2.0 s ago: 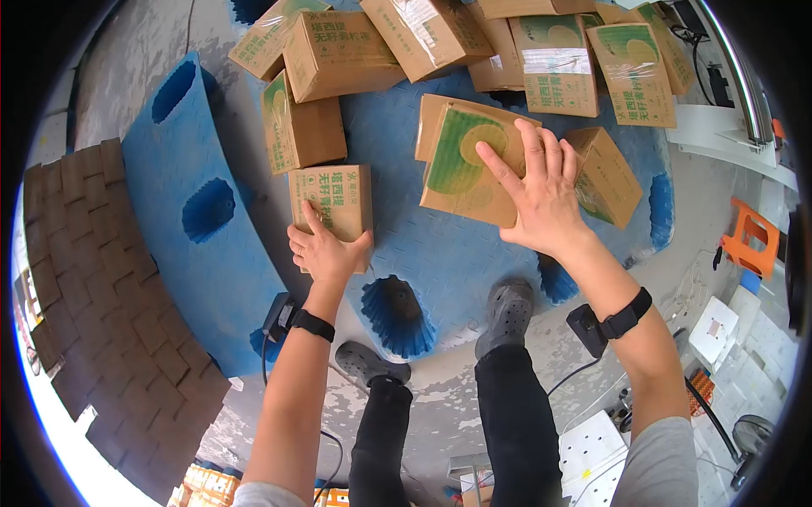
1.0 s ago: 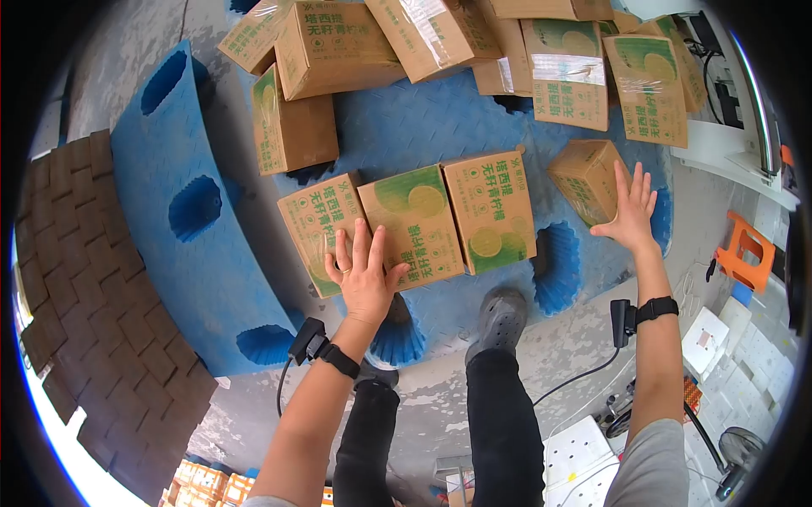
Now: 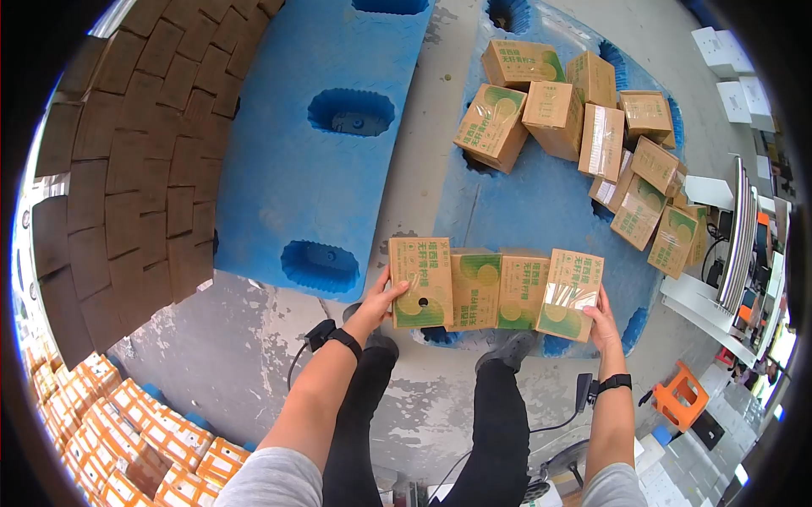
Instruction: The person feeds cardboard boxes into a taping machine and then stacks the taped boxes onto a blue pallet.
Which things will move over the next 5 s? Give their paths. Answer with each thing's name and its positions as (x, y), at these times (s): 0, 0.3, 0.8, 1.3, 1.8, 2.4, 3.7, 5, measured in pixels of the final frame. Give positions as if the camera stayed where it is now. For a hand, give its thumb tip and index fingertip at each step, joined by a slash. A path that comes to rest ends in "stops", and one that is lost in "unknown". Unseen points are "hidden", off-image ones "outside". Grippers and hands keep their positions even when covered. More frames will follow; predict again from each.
lime-print cardboard box with hole: (421, 281) (427, 277) (411, 299) (148, 488) hidden hidden (37, 225) hidden
lime-print cardboard box: (476, 289) (479, 286) (476, 304) outside hidden hidden hidden hidden
lime-print cardboard box: (523, 292) (524, 287) (530, 300) outside hidden hidden hidden hidden
lime-print cardboard box: (570, 294) (573, 287) (575, 289) hidden hidden hidden (33, 271) (33, 271)
left hand: (408, 279)/(394, 260) (412, 283)/(399, 258) (398, 304)/(391, 287) (136, 506)/(142, 463) unknown
right hand: (586, 309)/(598, 283) (591, 301)/(596, 278) (593, 300)/(583, 292) unknown

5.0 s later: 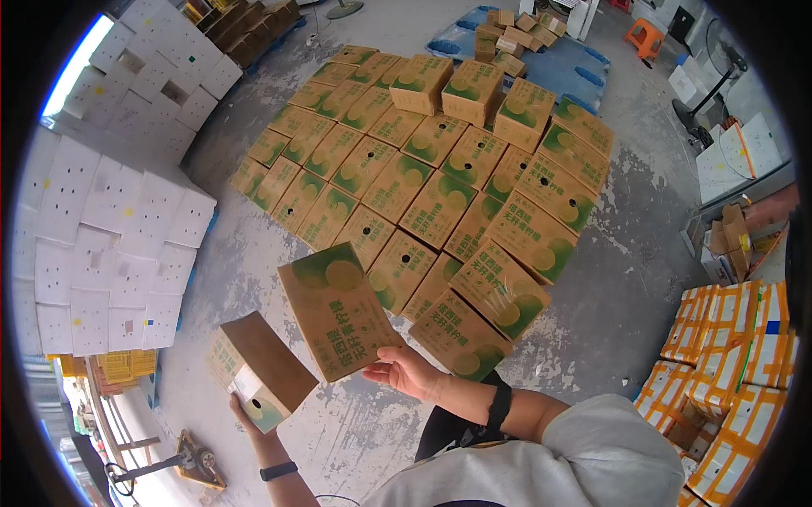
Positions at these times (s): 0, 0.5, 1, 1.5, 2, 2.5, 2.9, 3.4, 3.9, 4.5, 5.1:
lime-print cardboard box with hole: (260, 371) (346, 171) (331, 180) (295, 180) (333, 229) (361, 234) (370, 229) (369, 226) (369, 226) (369, 226) hidden
lime-print cardboard box: (340, 311) (431, 175) (406, 185) (382, 224) (392, 255) (403, 272) (409, 272) (407, 267) (407, 267) (407, 267) hidden
left hand: (232, 396)/(246, 374) (316, 167)/(320, 165) (322, 176)/(314, 159) (294, 193)/(282, 160) (314, 220)/(319, 209) (343, 228)/(352, 221) (357, 226)/(369, 213) (429, 351)/(461, 311) (450, 356)/(458, 307) (677, 159)/(666, 159) (600, 74)/(587, 76)
right hand: (381, 355)/(375, 331) (438, 218)/(454, 215) (402, 261)/(430, 254) (375, 245)/(398, 225) (372, 302)/(390, 283) (498, 326)/(517, 328) (499, 331)/(519, 329) (534, 386)/(538, 375) (626, 325)/(625, 319) (701, 311)/(701, 314) (622, 47)/(616, 44)

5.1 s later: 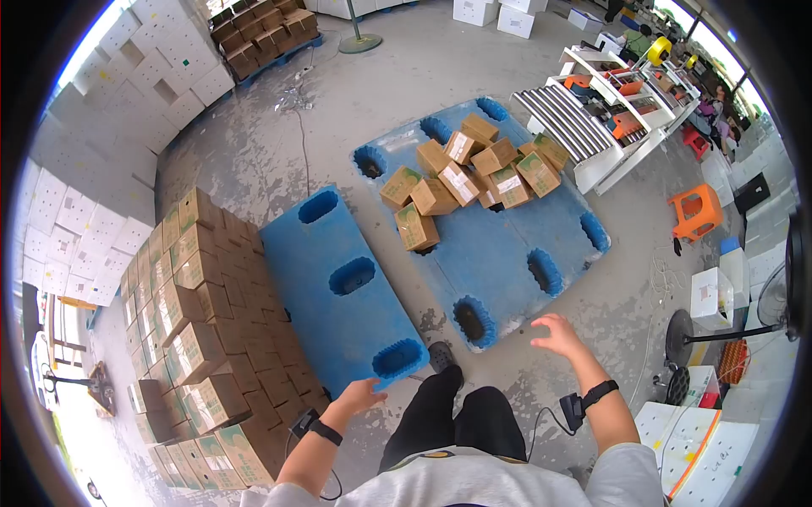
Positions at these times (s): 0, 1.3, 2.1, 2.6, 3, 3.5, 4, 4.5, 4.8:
lime-print cardboard box: (416, 228) (432, 251) (437, 254) (437, 253) (440, 249) (440, 249) (436, 254) (407, 287) (356, 342)
lime-print cardboard box with hole: (434, 196) (474, 223) (463, 228) (458, 249) (460, 246) (461, 248) (459, 250) (437, 267) (390, 297)
lime-print cardboard box: (459, 184) (459, 184) (423, 205) (470, 214) (474, 216) (486, 234) (482, 238) (460, 241) (412, 249)
lime-print cardboard box: (495, 156) (495, 156) (495, 156) (495, 156) (490, 159) (519, 222) (507, 231) (486, 220) (438, 210)
left hand: (387, 395)/(380, 377) (434, 253)/(420, 255) (473, 241)/(459, 224) (474, 255)/(452, 246) (472, 243)/(451, 234) (482, 238)/(474, 217) (413, 260)/(409, 271) (394, 291)/(400, 290) (343, 354)/(347, 347)
right hand: (537, 339)/(540, 319) (494, 237)/(488, 222) (443, 210)/(424, 191) (488, 230)/(479, 207) (507, 168)/(490, 149) (536, 234)/(530, 218) (524, 227)/(515, 228) (504, 213)/(499, 218) (469, 192)/(457, 199)

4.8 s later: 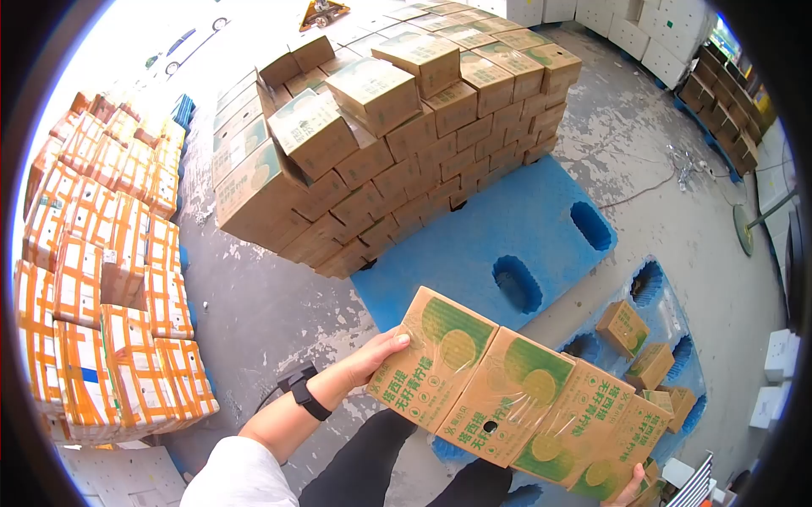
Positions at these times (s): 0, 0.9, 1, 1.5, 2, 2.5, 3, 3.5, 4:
lime-print cardboard box: (431, 359) outside outside (333, 10) (332, 25) stops
lime-print cardboard box with hole: (505, 397) outside outside outside (363, 13) stops
lime-print cardboard box: (575, 425) outside outside outside (390, 1) stops
lime-print cardboard box: (622, 450) outside outside outside outside stops
lime-print cardboard box: (312, 132) (312, 132) (312, 132) (312, 132) (312, 132) (312, 132) (308, 134) (318, 109) (277, 60)
lime-print cardboard box: (373, 93) (373, 93) (373, 93) (373, 93) (373, 93) (373, 93) (373, 93) (365, 70) (313, 47)
lime-print cardboard box: (419, 61) (419, 61) (419, 61) (419, 61) (419, 61) (419, 61) (418, 60) (395, 34) (350, 33)
left hand: (411, 338)/(424, 329) outside/(302, 4) outside/(326, 1) (322, 11)/(318, 20) (313, 51)/(294, 42) (312, 40)/(294, 35) (303, 110)/(269, 132) (303, 74)/(279, 96) (303, 64)/(284, 64)
right hand: (632, 471)/(623, 449) outside outside outside outside outside (417, 40)/(429, 50) (403, 32)/(417, 42) (362, 31)/(373, 28)

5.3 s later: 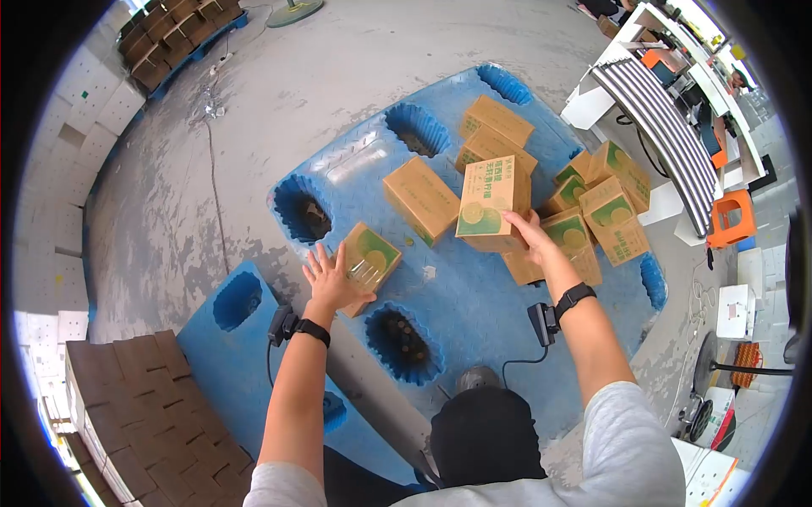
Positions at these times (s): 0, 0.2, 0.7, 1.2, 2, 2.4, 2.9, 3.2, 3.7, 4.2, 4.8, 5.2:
lime-print cardboard box: (365, 264) (351, 272) (329, 297) (332, 298) (318, 297) (320, 296) (313, 307) (241, 369) hidden hidden hidden hidden
lime-print cardboard box: (492, 202) (489, 226) (380, 281) (395, 246) (395, 246) (354, 257) (359, 276) (277, 331) hidden hidden hidden hidden
lime-print cardboard box: (421, 199) (421, 199) (411, 207) (442, 175) (412, 239) (404, 234) (412, 243) (333, 275) hidden hidden (78, 444) (78, 440)
lime-print cardboard box: (496, 152) (496, 152) (496, 152) (496, 152) (467, 167) (435, 195) (422, 212) (258, 295) hidden hidden hidden hidden
left hand: (366, 300)/(340, 245) (372, 295)/(339, 254) (344, 298)/(316, 286) (379, 266)/(338, 263) (294, 300)/(291, 299) (307, 308)/(302, 298) (300, 317)/(302, 308) (214, 392)/(221, 372) unknown
right hand: (505, 218)/(532, 213) (514, 250)/(519, 225) (376, 217)/(408, 180) (460, 173)/(459, 145) (491, 178)/(494, 151) (468, 200)/(461, 190) (464, 215)/(459, 209) (379, 224)/(389, 208) unknown

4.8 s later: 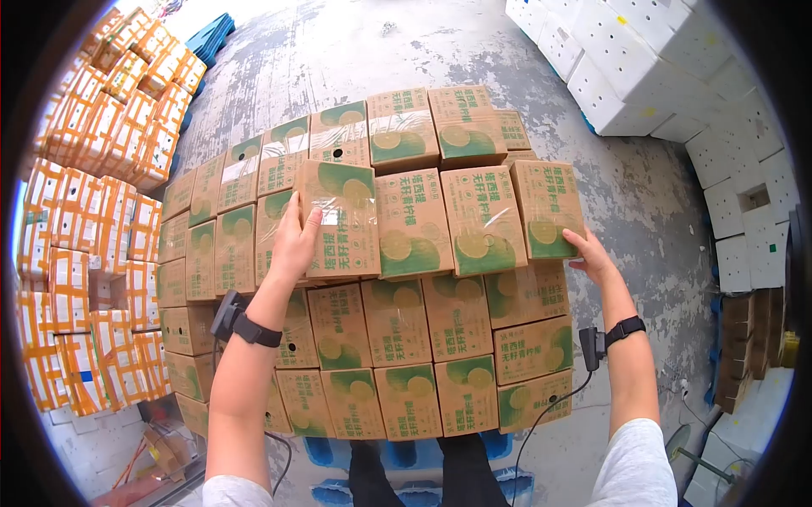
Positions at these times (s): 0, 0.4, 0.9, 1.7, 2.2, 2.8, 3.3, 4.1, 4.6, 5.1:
lime-print cardboard box: (337, 221) (345, 221) (347, 220) (354, 225) hidden hidden hidden hidden hidden hidden
lime-print cardboard box: (483, 219) (489, 222) (489, 222) (492, 212) (501, 252) hidden hidden hidden hidden hidden
lime-print cardboard box: (547, 209) (559, 203) (519, 123) (521, 125) (521, 125) hidden hidden hidden hidden hidden
left hand: (317, 212)/(295, 197) (320, 208)/(303, 196) (320, 210)/(306, 198) (380, 277)/(347, 226) (366, 329)/(360, 294) outside outside outside outside/(471, 505) outside
right hand: (563, 233)/(568, 221) (592, 228)/(582, 217) (544, 139)/(548, 146) (517, 229)/(524, 213) (451, 475)/(457, 467) outside outside outside outside outside

